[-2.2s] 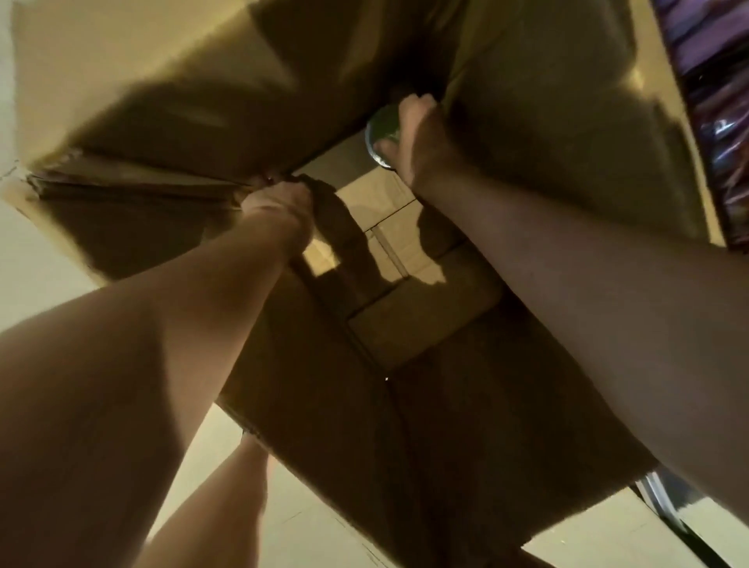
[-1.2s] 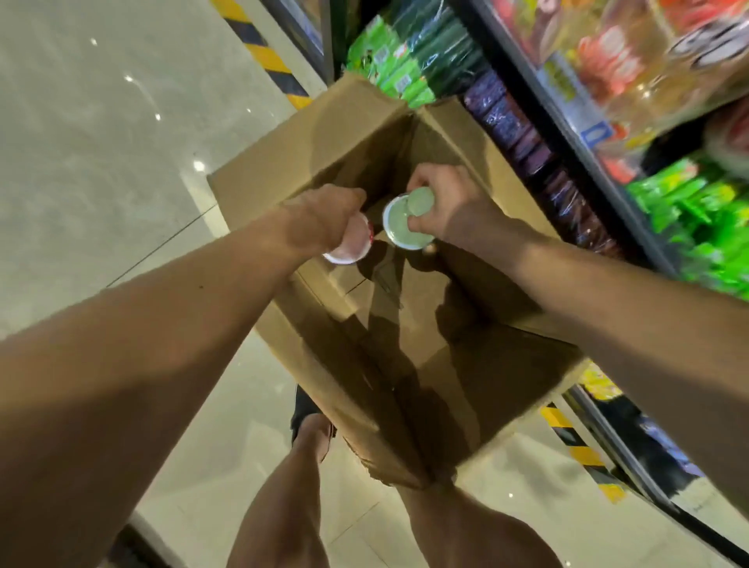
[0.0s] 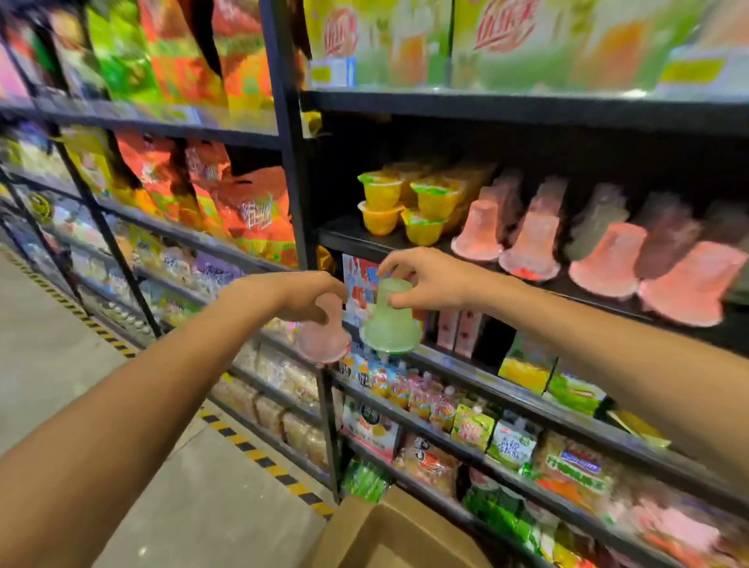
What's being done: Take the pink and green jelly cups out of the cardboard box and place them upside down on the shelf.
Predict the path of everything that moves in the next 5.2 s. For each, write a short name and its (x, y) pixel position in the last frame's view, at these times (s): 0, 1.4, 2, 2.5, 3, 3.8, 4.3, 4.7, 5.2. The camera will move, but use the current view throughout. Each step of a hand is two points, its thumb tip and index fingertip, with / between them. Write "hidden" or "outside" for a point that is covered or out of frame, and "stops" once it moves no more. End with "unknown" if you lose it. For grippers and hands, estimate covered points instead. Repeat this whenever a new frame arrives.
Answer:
pink jelly cup: (323, 333) outside outside outside outside outside outside stops
green jelly cup: (391, 319) outside outside outside outside outside outside stops
left hand: (322, 317)/(343, 299) outside outside outside outside outside outside outside outside
right hand: (391, 302)/(380, 282) outside outside outside outside outside outside outside outside

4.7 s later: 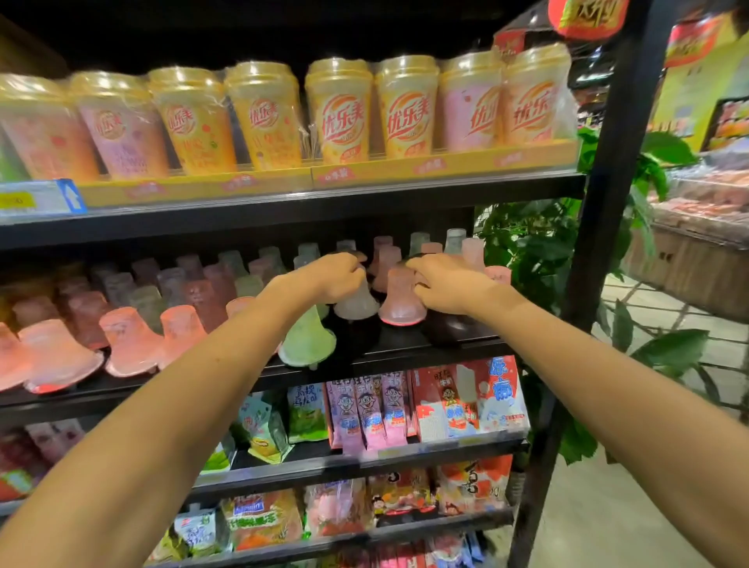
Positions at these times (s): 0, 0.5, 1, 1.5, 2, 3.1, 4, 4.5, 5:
pink jelly cup: (499, 276) (499, 276) (499, 276) (499, 276) (493, 300) (485, 304) (484, 291) (480, 292) (487, 291)
pink jelly cup: (445, 278) (445, 278) (445, 278) (445, 278) (445, 278) (453, 293) (453, 289) (453, 290) (449, 281)
left hand: (357, 268)/(349, 280) (362, 277)/(351, 281) (356, 277)/(347, 275) (353, 275)/(346, 271) (407, 274)/(400, 274) (460, 274)/(454, 277) (453, 274)/(453, 268) (457, 270)/(447, 272) (427, 269)/(421, 268)
right hand: (421, 287)/(407, 269) (414, 302)/(405, 280) (412, 295)/(413, 293) (407, 295)/(413, 293) (482, 261)/(482, 260) (503, 302)/(492, 269) (502, 292)/(488, 264) (492, 285)/(485, 262) (481, 257)/(481, 252)

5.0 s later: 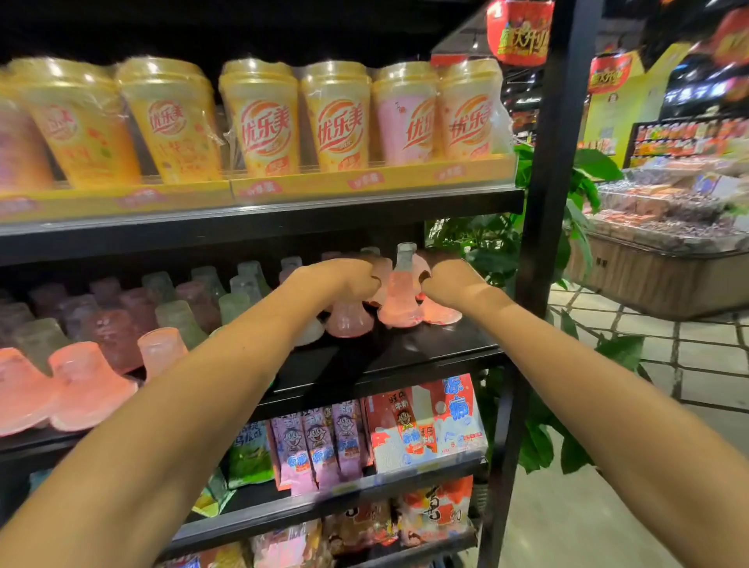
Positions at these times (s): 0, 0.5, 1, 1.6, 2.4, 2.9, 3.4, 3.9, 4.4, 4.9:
pink jelly cup: (164, 353) (164, 353) (164, 353) (166, 373) (172, 371) (165, 364) stops
left hand: (372, 288)/(367, 286) (218, 295)/(215, 301) (119, 365)/(145, 334) (130, 386)/(154, 337) (131, 382)/(153, 331) (19, 357)/(35, 305) outside outside outside outside
right hand: (429, 273)/(430, 267) (299, 293)/(307, 304) (215, 322)/(199, 305) (236, 376)/(220, 324) (210, 352)/(215, 311) (151, 333)/(150, 301) (36, 357)/(46, 320) (60, 415)/(61, 344) (51, 399)/(66, 346) outside

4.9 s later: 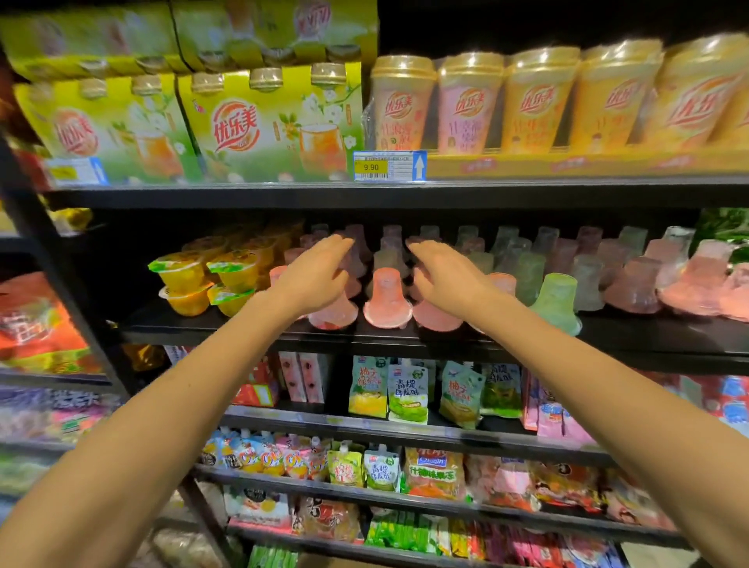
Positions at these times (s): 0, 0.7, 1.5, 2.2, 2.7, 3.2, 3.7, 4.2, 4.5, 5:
left hand: (344, 267)/(350, 235) (269, 288)/(284, 260) (266, 289)/(285, 265) (262, 285)/(276, 255) (171, 306)/(187, 277) (183, 322)/(197, 287) (184, 330)/(202, 292) stops
right hand: (417, 271)/(411, 247) (326, 296)/(323, 271) (315, 305)/(321, 286) (320, 295)/(324, 277) (294, 263)/(288, 245) (227, 272)/(231, 241) (229, 288)/(233, 259) (228, 288)/(229, 258) (219, 290)/(218, 258) (218, 291)/(217, 258)

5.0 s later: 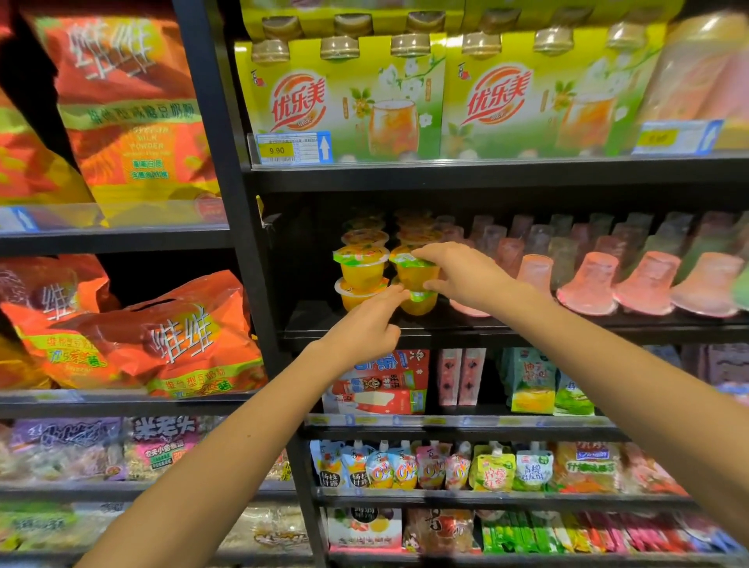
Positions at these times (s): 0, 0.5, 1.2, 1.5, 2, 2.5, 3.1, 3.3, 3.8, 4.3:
pink jelly cup: (709, 285) (709, 285) (709, 285) (709, 285) (709, 285) (709, 285) (709, 285) (709, 285) (721, 288) (746, 287)
green jelly cup: (743, 287) (743, 287) (743, 287) (743, 287) (743, 287) (743, 287) (743, 287) (743, 287) outside outside
left hand: (394, 326)/(406, 285) (397, 322)/(411, 279) (484, 273)/(498, 233) (487, 278)/(496, 244) (492, 286)/(502, 254) (556, 264)/(565, 231) (704, 292)/(719, 259) outside (727, 296)/(746, 255) (743, 298)/outside
right hand: (424, 285)/(413, 249) (425, 284)/(415, 244) (550, 267)/(520, 241) (572, 290)/(547, 275) (577, 295)/(562, 279) (656, 274)/(624, 254) outside outside outside outside

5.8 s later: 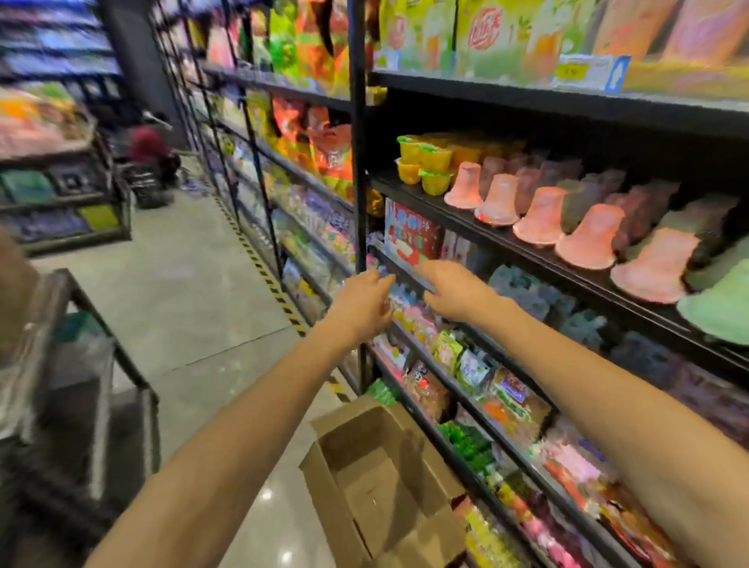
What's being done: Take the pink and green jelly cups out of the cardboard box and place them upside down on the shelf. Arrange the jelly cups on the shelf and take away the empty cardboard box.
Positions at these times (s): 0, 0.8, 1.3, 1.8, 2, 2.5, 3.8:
open cardboard box: (380, 486) (380, 486) (380, 486) (375, 475) (374, 479) (373, 481) (281, 342)
left hand: (388, 306)/(390, 275) (370, 382)/(365, 366) (384, 471)/(378, 456) (412, 554)/(401, 544) (408, 561)/(406, 555) (397, 558)/(399, 556) (296, 388)/(295, 377)
right hand: (429, 293)/(421, 280) (400, 369)/(385, 360) (413, 451)/(404, 440) (438, 542)/(424, 531) (430, 539)/(416, 537) (431, 542)/(424, 547) (336, 368)/(328, 365)

